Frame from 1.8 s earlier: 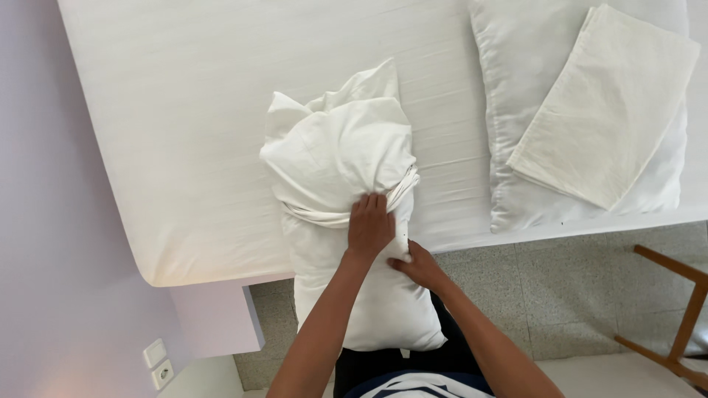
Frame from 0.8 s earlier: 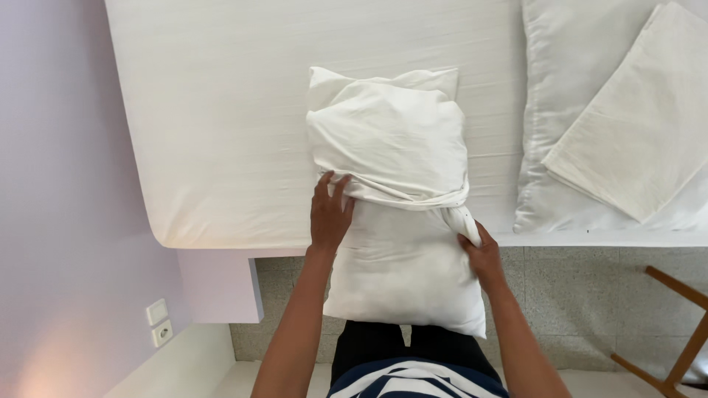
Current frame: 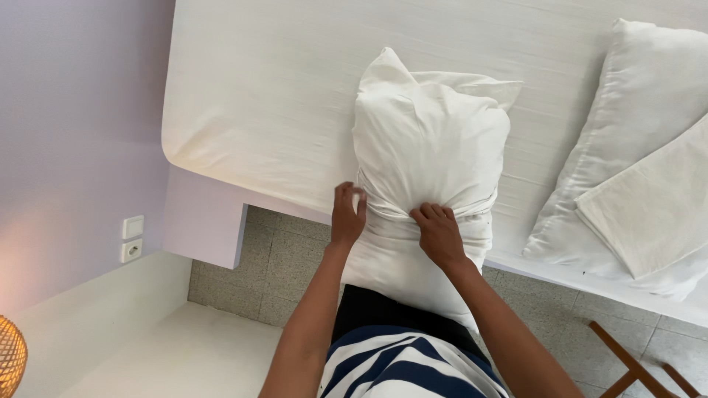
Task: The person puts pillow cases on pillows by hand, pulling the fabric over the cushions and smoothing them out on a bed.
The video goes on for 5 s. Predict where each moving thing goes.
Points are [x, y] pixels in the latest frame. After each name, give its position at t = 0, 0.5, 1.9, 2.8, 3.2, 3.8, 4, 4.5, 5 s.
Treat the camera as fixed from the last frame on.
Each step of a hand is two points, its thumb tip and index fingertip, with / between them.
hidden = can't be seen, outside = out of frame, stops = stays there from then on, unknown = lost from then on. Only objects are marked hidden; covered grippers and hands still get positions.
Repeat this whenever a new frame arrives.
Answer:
white pillow: [412, 243] [424, 244] [472, 208] [476, 219] [470, 237] [466, 260] [454, 262] stops
white pillowcase: [429, 144] [444, 139] [500, 115] [511, 121] [499, 138] [479, 162] [489, 162] [489, 166] [458, 166]
left hand: [365, 193]/[361, 193] [386, 177]/[395, 183] [462, 241]/[472, 212] [461, 160]/[464, 161] [447, 210]/[449, 204] [435, 260]/[440, 248] [411, 207]/[412, 197] [409, 193]/[403, 195] [385, 214]/[383, 214]
right hand: [424, 222]/[415, 219] [440, 223]/[451, 209] [534, 189]/[539, 177] [501, 209]/[519, 187] [510, 217]/[508, 215] [500, 238]/[495, 227] [477, 251]/[472, 244] [504, 257]/[496, 242] [548, 182]/[556, 173]

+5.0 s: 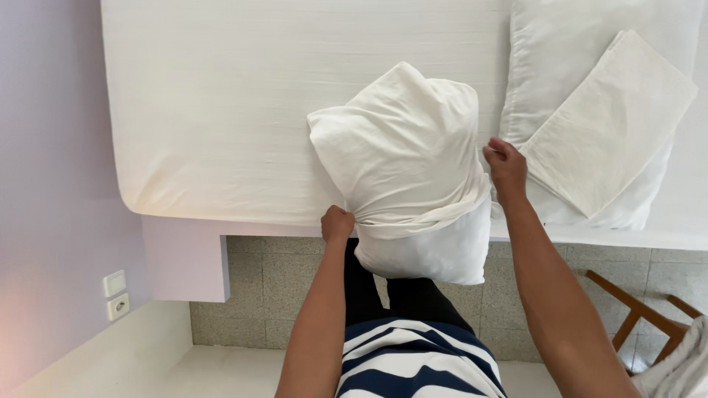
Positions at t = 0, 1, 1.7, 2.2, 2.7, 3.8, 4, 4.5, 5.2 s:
white pillow: [423, 243] [421, 249] [433, 239] [431, 239] [417, 246] [418, 248] [415, 247] [448, 245] [421, 248]
white pillowcase: [404, 153] [395, 150] [394, 145] [391, 145] [388, 161] [396, 155] [397, 152] [409, 152] [395, 162]
left hand: [346, 215]/[345, 216] [420, 161]/[398, 145] [418, 196]/[412, 204] [422, 194]/[416, 197] [404, 87]/[368, 70] [481, 144]/[481, 100] [465, 166]/[450, 140] [466, 204]/[457, 208] [455, 127]/[436, 111]
right hand: [484, 148]/[491, 138] [442, 195]/[444, 197] [455, 153]/[454, 152] [447, 144]/[449, 142] [430, 179]/[435, 183] [450, 183]/[445, 186] [459, 186]/[454, 180] [497, 143]/[476, 149] [436, 161]/[437, 164]

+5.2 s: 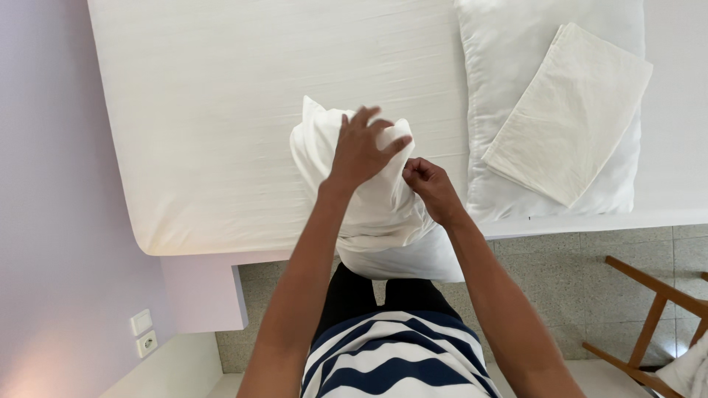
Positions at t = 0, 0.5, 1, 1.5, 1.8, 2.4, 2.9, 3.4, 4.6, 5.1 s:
white pillowcase: [363, 179] [367, 180] [370, 186] [372, 190] [368, 192] [359, 186] [350, 177] [352, 177] [359, 169] [366, 165]
left hand: [408, 140]/[392, 127] [394, 150]/[397, 129] [403, 152]/[396, 151] [411, 175]/[406, 175] [398, 175]/[401, 181] [332, 144]/[331, 151] [391, 202]/[388, 199] [402, 218]/[398, 218] [347, 167]/[351, 175] [349, 176]/[353, 179]
right hand: [403, 172]/[406, 175] [433, 168]/[420, 173] [414, 182]/[426, 173] [446, 179]/[447, 181] [418, 202]/[418, 201] [407, 185]/[404, 184] [408, 182]/[398, 179] [416, 169]/[420, 167] [399, 206]/[408, 173] [413, 193]/[419, 183]

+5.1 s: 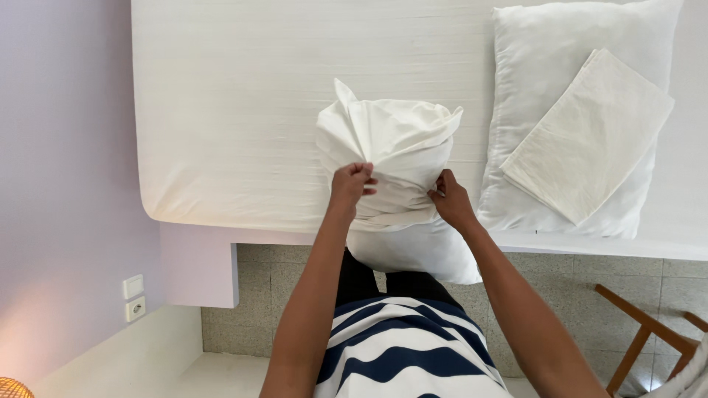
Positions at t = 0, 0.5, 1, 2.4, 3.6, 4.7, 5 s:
white pillow: [409, 243] [406, 246] [405, 253] [407, 256] [408, 261] [414, 220] [418, 229]
white pillowcase: [387, 158] [382, 161] [379, 182] [377, 185] [377, 191] [397, 140] [409, 150]
left hand: [370, 166]/[373, 169] [371, 164]/[369, 166] [410, 151]/[393, 158] [418, 181]/[423, 161] [401, 170]/[397, 181] [380, 167]/[372, 147] [401, 189]/[397, 191]
right hand: [429, 191]/[436, 182] [422, 187]/[424, 173] [415, 222]/[415, 224] [431, 205]/[430, 211] [438, 194]/[438, 199] [433, 172]/[431, 169] [457, 176]/[455, 177]

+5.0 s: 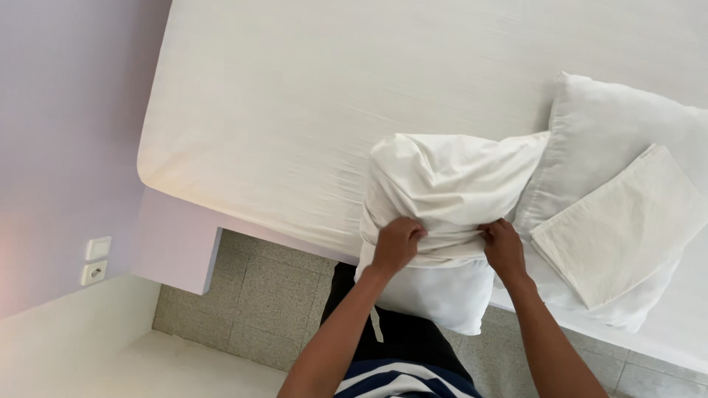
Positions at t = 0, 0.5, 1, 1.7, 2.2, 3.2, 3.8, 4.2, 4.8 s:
white pillow: [431, 276] [428, 275] [415, 262] [412, 265] [395, 249] [395, 246] [412, 268] [413, 285] [433, 273]
white pillowcase: [442, 193] [440, 188] [435, 182] [427, 182] [418, 166] [425, 170] [465, 199] [488, 237] [454, 188]
left hand: [426, 232]/[422, 233] [357, 149]/[354, 148] [365, 166]/[368, 168] [374, 212]/[377, 217] [356, 146]/[364, 148] [390, 157]/[393, 159] [424, 206]/[420, 212] [448, 224]/[445, 223] [379, 209]/[380, 199]
right hand: [483, 232]/[480, 232] [477, 227]/[481, 229] [392, 122]/[392, 121] [358, 124]/[359, 128] [369, 169]/[369, 172] [384, 176]/[381, 175] [441, 216]/[446, 218] [457, 275]/[458, 276] [531, 257]/[547, 244]

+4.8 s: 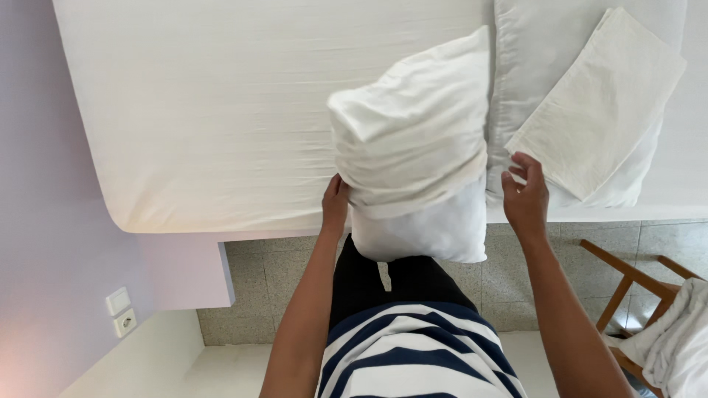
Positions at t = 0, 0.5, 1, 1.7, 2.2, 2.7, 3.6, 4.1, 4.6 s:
white pillow: [418, 221] [415, 203] [397, 242] [402, 265] [408, 281] [441, 161] [414, 181] [400, 180] [424, 188]
white pillowcase: [412, 130] [396, 119] [383, 145] [385, 156] [412, 191] [463, 23] [344, 79] [341, 78] [363, 83]
left hand: [345, 178]/[344, 167] [345, 185]/[346, 178] [327, 184]/[320, 187] [386, 215]/[387, 190] [394, 273]/[404, 261] [376, 153]/[372, 144] [381, 204]/[383, 199] [409, 96]/[407, 91] [453, 169]/[450, 165]
right hand: [504, 174]/[516, 157] [441, 180]/[466, 161] [456, 194]/[454, 190] [425, 199]/[425, 183] [461, 226]/[463, 211] [397, 120]/[384, 102] [410, 172]/[418, 138] [418, 156]/[436, 140] [488, 171]/[493, 171]

